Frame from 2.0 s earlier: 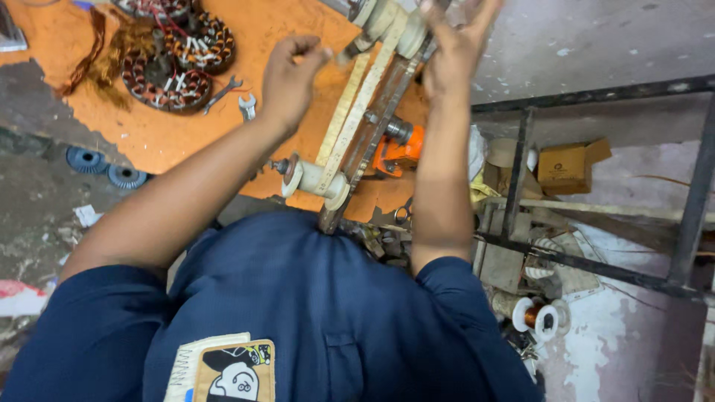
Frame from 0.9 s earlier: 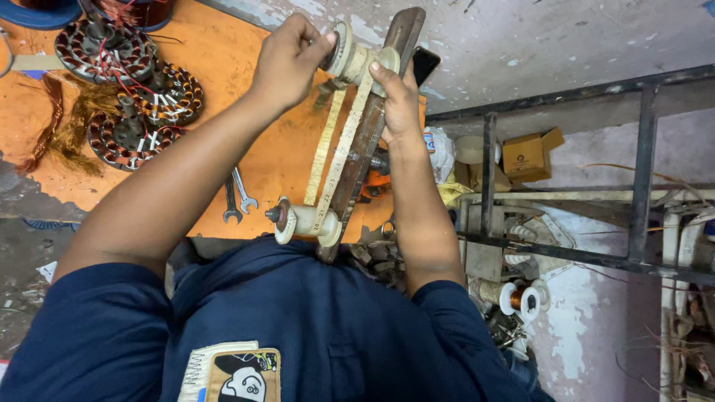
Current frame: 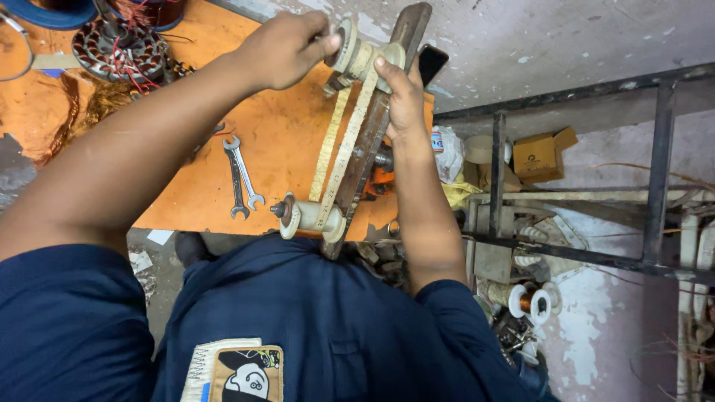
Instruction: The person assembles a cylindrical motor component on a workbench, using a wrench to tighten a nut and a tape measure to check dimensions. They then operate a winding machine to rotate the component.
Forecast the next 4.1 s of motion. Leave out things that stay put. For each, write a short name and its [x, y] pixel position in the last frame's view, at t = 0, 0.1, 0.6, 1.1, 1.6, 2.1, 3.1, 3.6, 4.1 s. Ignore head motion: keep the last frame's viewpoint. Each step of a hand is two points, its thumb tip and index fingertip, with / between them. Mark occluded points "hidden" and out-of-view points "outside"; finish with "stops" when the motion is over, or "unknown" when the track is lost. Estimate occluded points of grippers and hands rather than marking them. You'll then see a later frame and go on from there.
yellow tape measure: [351, 134] [352, 133] [351, 132] [346, 163] [354, 170] [348, 181] [347, 141] stops
slotted metal winding arm: [368, 136] [369, 137] [367, 139] [365, 165] [375, 166] [370, 177] [368, 147] stops
left hand: [346, 36]/[333, 36] [352, 26]/[335, 48] [354, 36]/[339, 35] [304, 238]/[292, 192] [316, 238]/[308, 206] [313, 240]/[307, 211] [300, 169]/[290, 159] [371, 26]/[367, 31] [369, 30]/[372, 21]
right hand: [381, 58]/[385, 36] [380, 58]/[386, 32] [377, 55]/[385, 30] [356, 219]/[384, 190] [345, 223]/[335, 188] [345, 226]/[334, 189] [338, 217]/[333, 193] [393, 37]/[378, 27] [385, 51]/[365, 41]

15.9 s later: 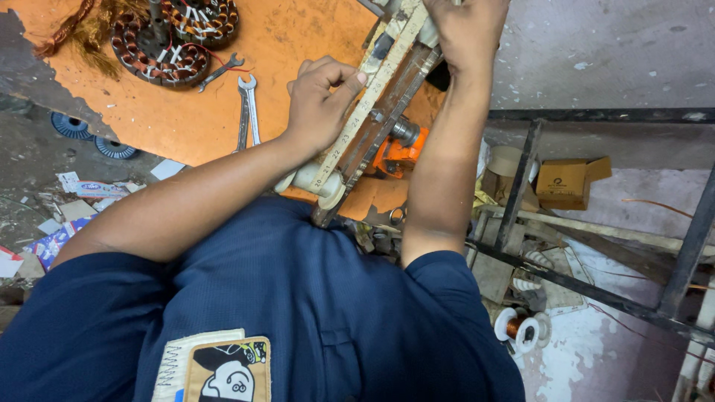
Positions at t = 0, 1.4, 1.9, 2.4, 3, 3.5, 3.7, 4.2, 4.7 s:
dark open-ended wrench: [242, 121] [242, 121] [242, 120] [237, 122] [218, 139] [182, 210] [197, 220] [239, 191] [247, 188]
shiny silver wrench: [252, 114] [252, 114] [252, 114] [252, 114] [294, 130] [332, 192] [345, 196] [357, 226] [355, 245]
yellow tape measure: [371, 92] [367, 100] [361, 104] stops
left hand: [363, 78]/[358, 85] [359, 87]/[357, 91] [241, 112]/[223, 114] [245, 140]/[233, 138] [223, 154]/[214, 146] [182, 206]/[197, 196] [184, 216]/[200, 209] [246, 203]/[243, 171] [261, 199]/[252, 158]

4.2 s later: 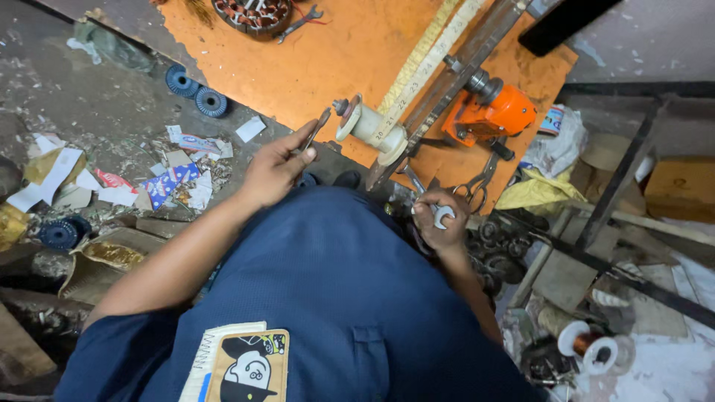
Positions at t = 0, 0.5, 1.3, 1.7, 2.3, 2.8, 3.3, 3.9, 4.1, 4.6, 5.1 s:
shiny silver wrench: [422, 192] [417, 209] [402, 195] [444, 162] [426, 191] [441, 164] [436, 184] [452, 141] [447, 137] [412, 197] [425, 193]
left hand: [315, 154]/[316, 123] [329, 151]/[325, 110] [337, 153]/[322, 107] [334, 150]/[322, 106] [334, 151]/[322, 106] [333, 156]/[320, 108] [333, 167]/[321, 107] [313, 167]/[319, 110] [317, 163]/[321, 105] [330, 174]/[322, 117] [312, 171]/[318, 111]
right hand: [417, 203]/[422, 204] [403, 220]/[414, 218] [371, 208]/[392, 208] [458, 140]/[472, 131] [438, 187]/[443, 188] [455, 140]/[458, 135] [458, 178]/[462, 176] [464, 123]/[479, 106] [469, 115]/[473, 102] [417, 199]/[421, 208] [438, 186]/[463, 179]

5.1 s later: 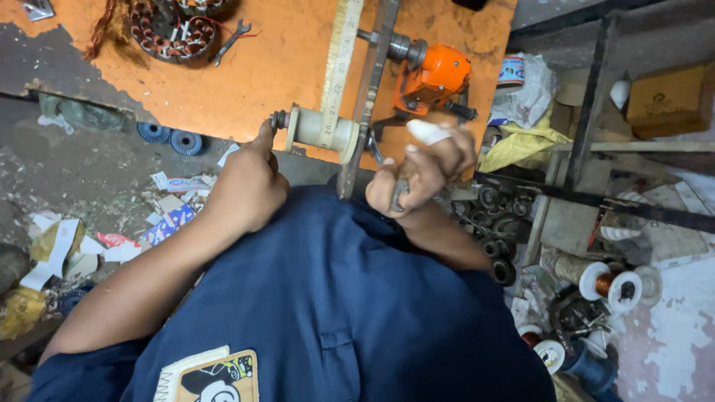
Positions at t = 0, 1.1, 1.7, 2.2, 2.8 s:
dark open-ended wrench: [271, 140] [276, 142] [268, 143] [263, 141] [239, 140]
shiny silver wrench: [385, 170] [395, 154] [401, 151] [389, 155] [378, 147]
left hand: [274, 178]/[265, 118] [277, 178]/[264, 116] [282, 175]/[265, 114] [282, 160]/[268, 117] [256, 155]/[249, 121]
right hand: [395, 159]/[411, 145] [416, 141]/[436, 114] [410, 137]/[415, 114] [364, 153]/[385, 138] [346, 155]/[377, 130]

